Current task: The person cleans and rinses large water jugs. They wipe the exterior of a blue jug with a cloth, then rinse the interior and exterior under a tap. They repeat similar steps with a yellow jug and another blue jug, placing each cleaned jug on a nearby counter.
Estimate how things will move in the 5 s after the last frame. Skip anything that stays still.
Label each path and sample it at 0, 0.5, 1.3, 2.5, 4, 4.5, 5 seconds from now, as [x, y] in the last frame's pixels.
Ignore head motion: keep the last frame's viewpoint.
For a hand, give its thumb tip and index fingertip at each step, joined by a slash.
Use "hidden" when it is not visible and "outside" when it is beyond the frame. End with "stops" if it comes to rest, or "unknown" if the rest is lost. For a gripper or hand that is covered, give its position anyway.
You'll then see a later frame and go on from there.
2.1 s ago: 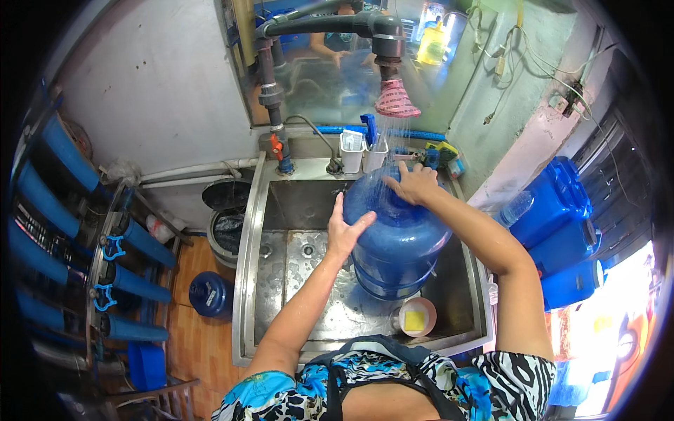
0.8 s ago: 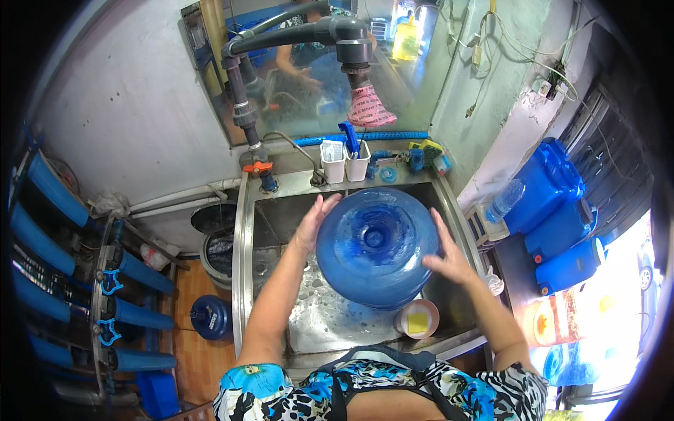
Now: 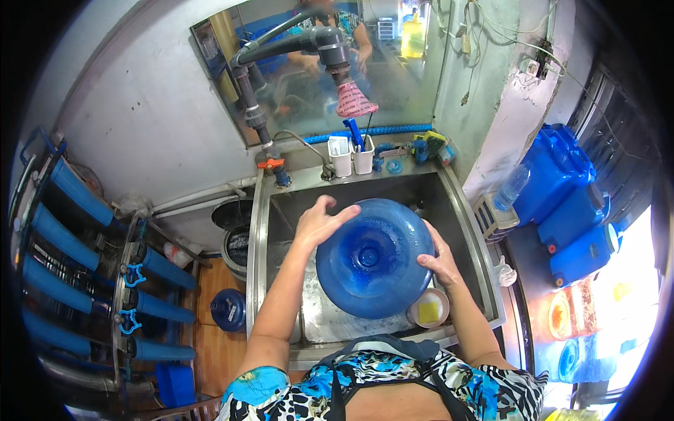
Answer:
dark blue water jug: [374, 258] [405, 244] [428, 242] [398, 231] [376, 268] [430, 256] [364, 247]
left hand: [357, 211]/[331, 205] [371, 202]/[352, 216] [398, 237]/[376, 215] [326, 213]/[351, 215] [298, 272]/[333, 271] [362, 279]/[368, 267] [296, 230]/[326, 228]
right hand: [419, 256]/[422, 220] [429, 297]/[463, 256] [501, 241]/[473, 230] [473, 229]/[453, 210] [455, 252]/[422, 235] [494, 230]/[463, 222] [422, 255]/[415, 234]

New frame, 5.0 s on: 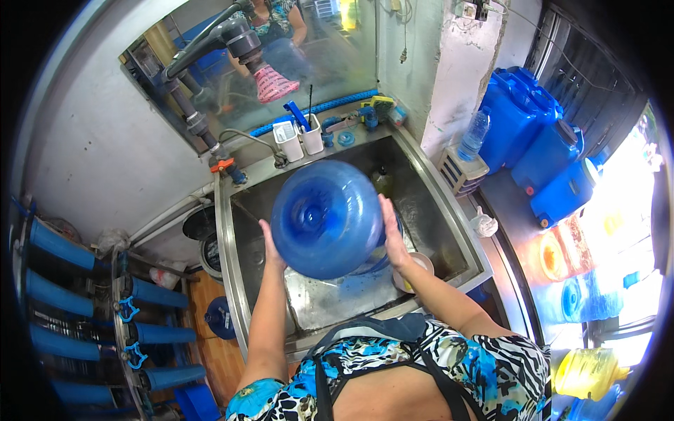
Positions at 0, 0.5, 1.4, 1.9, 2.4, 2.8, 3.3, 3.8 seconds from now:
dark blue water jug: [331, 220] [395, 241] [326, 210] [515, 260] stops
yellow water jug: [590, 374] [590, 374] [590, 374] [590, 374] [590, 374] [590, 374] [590, 374] [609, 365]
left hand: [259, 219]/[290, 210] [332, 290]/[344, 278] [263, 235]/[278, 230] [259, 241]/[240, 238] [416, 287]/[410, 289] [465, 360]/[473, 346] [577, 367]/[589, 355] [612, 354]/[610, 340]
right hand: [391, 216]/[380, 196] [448, 185]/[415, 190] [327, 141]/[327, 135] [351, 151]/[357, 137] [495, 305]/[495, 303] [536, 372]/[539, 375] [576, 394]/[585, 389] [594, 354]/[601, 344]

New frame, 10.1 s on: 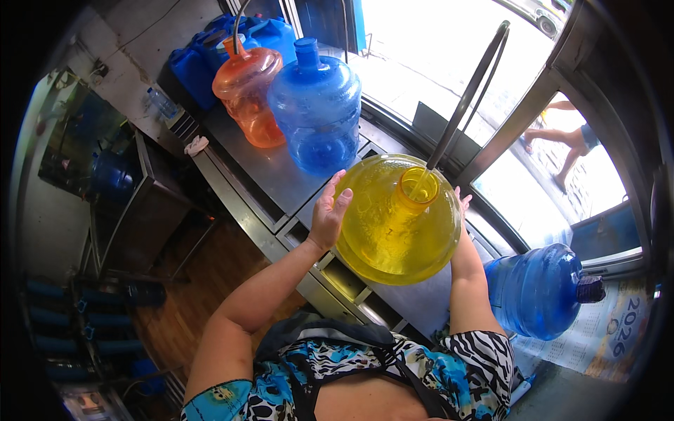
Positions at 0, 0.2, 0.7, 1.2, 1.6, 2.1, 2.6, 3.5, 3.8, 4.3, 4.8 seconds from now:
yellow water jug: [397, 218] [397, 219] [397, 219] [396, 219] [396, 217] [395, 216] [390, 216] [394, 217] [394, 220] [391, 229] [433, 277]
green cloth: hidden hidden hidden [454, 324] [454, 324] [454, 324] [454, 324] [391, 344] [395, 354] stops
left hand: [348, 190]/[345, 173] [348, 191]/[345, 173] [346, 191]/[344, 174] [346, 189]/[347, 171] [348, 188]/[345, 168] [344, 188]/[343, 169] [338, 180]/[341, 165] [349, 187]/[345, 166] [354, 266]/[332, 195] [369, 277]/[347, 219] [402, 199]/[427, 221]
right hand: [443, 198]/[458, 186] [444, 202]/[459, 187] [437, 203]/[456, 193] [503, 268]/[537, 280] [521, 288]/[561, 321] [529, 313]/[571, 330] [496, 315]/[509, 329] [389, 357]/[399, 344] [417, 274]/[458, 247] [398, 209]/[406, 189] [457, 255]/[483, 258]

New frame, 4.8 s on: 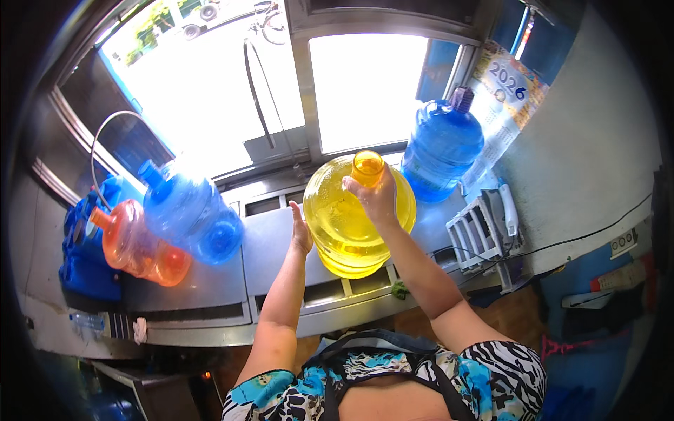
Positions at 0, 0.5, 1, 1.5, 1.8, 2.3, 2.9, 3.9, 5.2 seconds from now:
yellow water jug: [358, 215] [376, 214] [410, 213] [439, 212] [431, 210] [431, 211] [441, 210] [450, 210] [450, 210]
light blue water jug: [191, 210] [191, 210] [191, 210] [191, 210] [191, 210] [198, 213] [227, 217] [305, 225] [303, 220]
left hand: [290, 202]/[319, 198] [320, 185]/[344, 183] [364, 230]/[362, 224] [452, 259]/[415, 256] [400, 276]/[392, 242] [168, 176]/[132, 191] [211, 187]/[185, 186] [314, 201]/[285, 192] [292, 208]/[263, 187]
right hand: [346, 180]/[362, 164] [372, 173]/[387, 161] [423, 182]/[420, 159] [473, 185]/[462, 160] [466, 179]/[470, 156] [468, 161]/[480, 154] [473, 164]/[489, 150] [330, 155]/[324, 174] [419, 230]/[424, 221]

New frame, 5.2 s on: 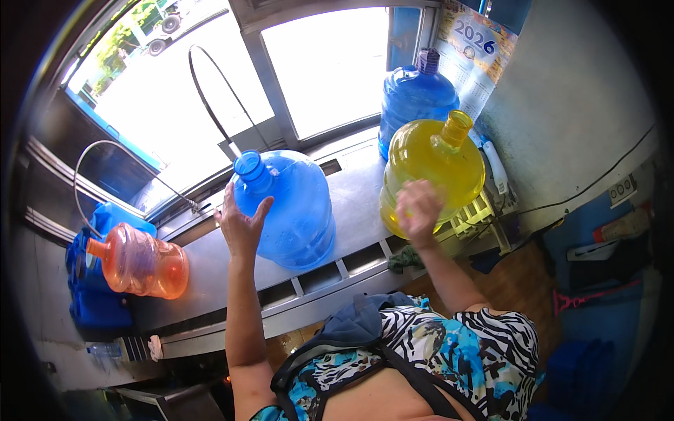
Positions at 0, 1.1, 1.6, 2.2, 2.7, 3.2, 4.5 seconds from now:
dark blue towel: hidden [508, 250] [508, 250] [498, 252] [500, 272] stops
left hand: [268, 200]/[236, 185] [299, 380]/[297, 384] [405, 316]/[395, 304] [457, 302]/[449, 294] [489, 270]/[486, 274] [495, 252]/[476, 254] [502, 228]/[500, 232]
right hand: [400, 201]/[405, 191] [481, 267]/[478, 268] [512, 241]/[515, 237] [487, 254]/[483, 253] [479, 281]/[484, 269] [499, 299]/[498, 290] [525, 236]/[524, 232]

